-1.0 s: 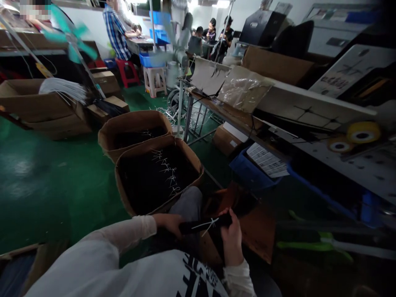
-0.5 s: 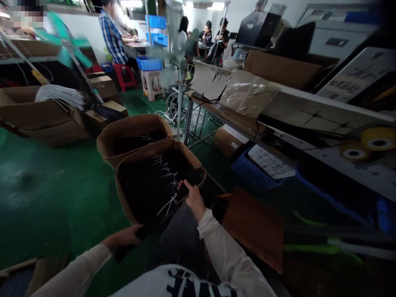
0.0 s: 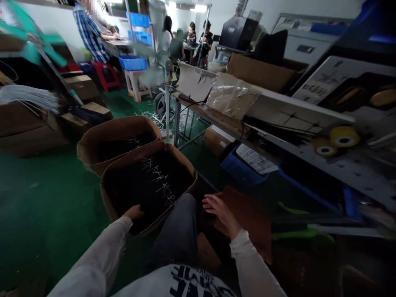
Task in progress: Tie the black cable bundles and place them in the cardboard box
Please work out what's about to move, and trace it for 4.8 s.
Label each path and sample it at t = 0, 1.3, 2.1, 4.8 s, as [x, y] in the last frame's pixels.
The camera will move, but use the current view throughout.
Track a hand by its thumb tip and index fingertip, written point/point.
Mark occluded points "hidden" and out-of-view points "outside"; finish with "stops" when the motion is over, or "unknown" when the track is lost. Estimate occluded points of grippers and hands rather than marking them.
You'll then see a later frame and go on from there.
untied bunch of black cables: hidden [232, 225] [239, 232] hidden
left hand: [148, 209]/[145, 210] [249, 182]/[250, 185] [252, 212]/[248, 195] [250, 195]/[247, 194]
right hand: [205, 197]/[203, 196] [231, 250]/[224, 250] [251, 215]/[251, 215] unknown

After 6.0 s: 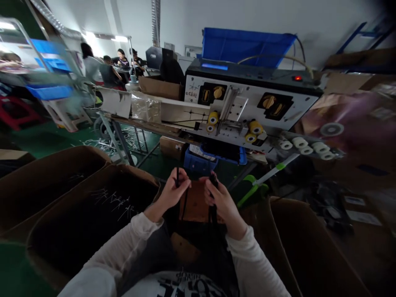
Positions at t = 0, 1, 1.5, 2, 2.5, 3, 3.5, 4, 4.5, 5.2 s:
untied bunch of black cables: [213, 202] [208, 208] [197, 207] [192, 207] [191, 205] [179, 203] [191, 191] [232, 128] [241, 120] [232, 132]
left hand: [190, 179]/[185, 177] [203, 205]/[202, 214] [201, 212]/[211, 205] [204, 215]/[204, 224] [202, 213]/[203, 222] [187, 195]/[191, 205] [201, 184]/[205, 195] [248, 118]/[245, 137] [271, 103]/[262, 125] [248, 141]/[245, 148]
right hand: [207, 181]/[202, 182] [198, 185]/[197, 185] [188, 186]/[189, 190] [186, 187]/[192, 163] [187, 183]/[191, 168] [218, 189]/[219, 186] [205, 167]/[203, 161] [194, 184]/[197, 179] [197, 187]/[198, 190] [198, 189]/[199, 194]

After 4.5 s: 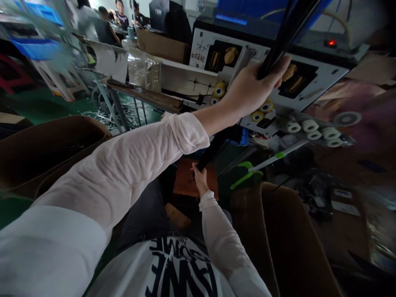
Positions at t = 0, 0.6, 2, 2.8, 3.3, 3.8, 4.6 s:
untied bunch of black cables: [251, 89] [238, 106] [180, 191] [171, 175] [154, 172] [147, 172] [148, 168]
left hand: [294, 55]/[275, 90] [255, 110]/[250, 119] [190, 196]/[189, 191] [178, 181]/[175, 184] [160, 171]/[163, 178] [153, 173]/[157, 179] [156, 162]/[161, 168]

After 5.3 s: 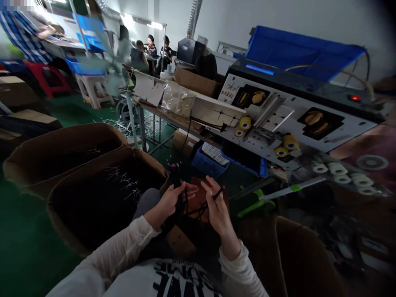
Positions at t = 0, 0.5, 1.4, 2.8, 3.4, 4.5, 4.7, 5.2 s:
untied bunch of black cables: [176, 190] [181, 195] [184, 203] [175, 197] [166, 193] [179, 201] [180, 200] [173, 198]
left hand: [189, 184]/[191, 189] [191, 190]/[190, 199] [193, 199]/[197, 207] [184, 200]/[185, 206] [174, 195]/[177, 201] [190, 200]/[191, 204] [189, 201]/[192, 204] [183, 200]/[185, 204]
right hand: [206, 191]/[199, 183] [185, 185]/[182, 185] [197, 180]/[199, 168] [222, 125]/[218, 128] [234, 154]/[226, 151] [189, 182]/[189, 167] [189, 179]/[186, 170] [211, 128]/[211, 126]

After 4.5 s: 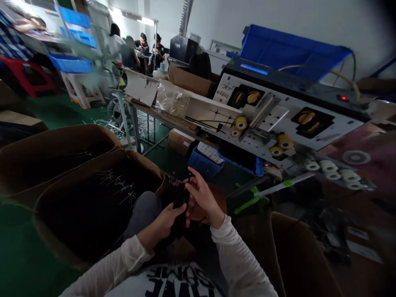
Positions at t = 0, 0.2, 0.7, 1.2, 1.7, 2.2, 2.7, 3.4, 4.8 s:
untied bunch of black cables: [178, 206] [178, 204] [171, 203] [168, 201] [168, 202] [166, 200] [155, 194] [185, 208] hidden
left hand: [188, 205]/[190, 208] [187, 205]/[191, 208] [182, 205]/[184, 208] [178, 203]/[181, 206] [176, 203]/[179, 206] [175, 203]/[178, 207] [167, 197]/[171, 198] [194, 210]/[196, 212] unknown
right hand: [187, 185]/[187, 170] [187, 183]/[183, 173] [208, 129]/[208, 126] [212, 130]/[212, 129] [214, 142]/[218, 140] [222, 123]/[220, 121] [198, 186]/[191, 190] [193, 194]/[191, 183] [173, 223]/[170, 226]

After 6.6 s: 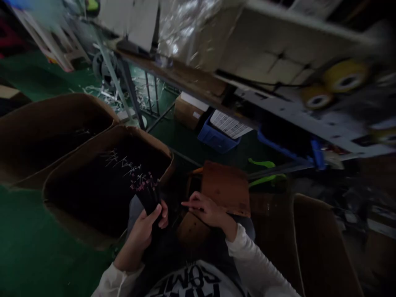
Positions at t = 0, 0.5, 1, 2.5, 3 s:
untied bunch of black cables: [150, 205] [229, 238] [278, 251] [203, 235] [197, 237]
right hand: [190, 206]/[182, 201] [242, 242]/[239, 225] [293, 254]/[286, 240] [281, 164]/[268, 149] [287, 97]/[285, 98]

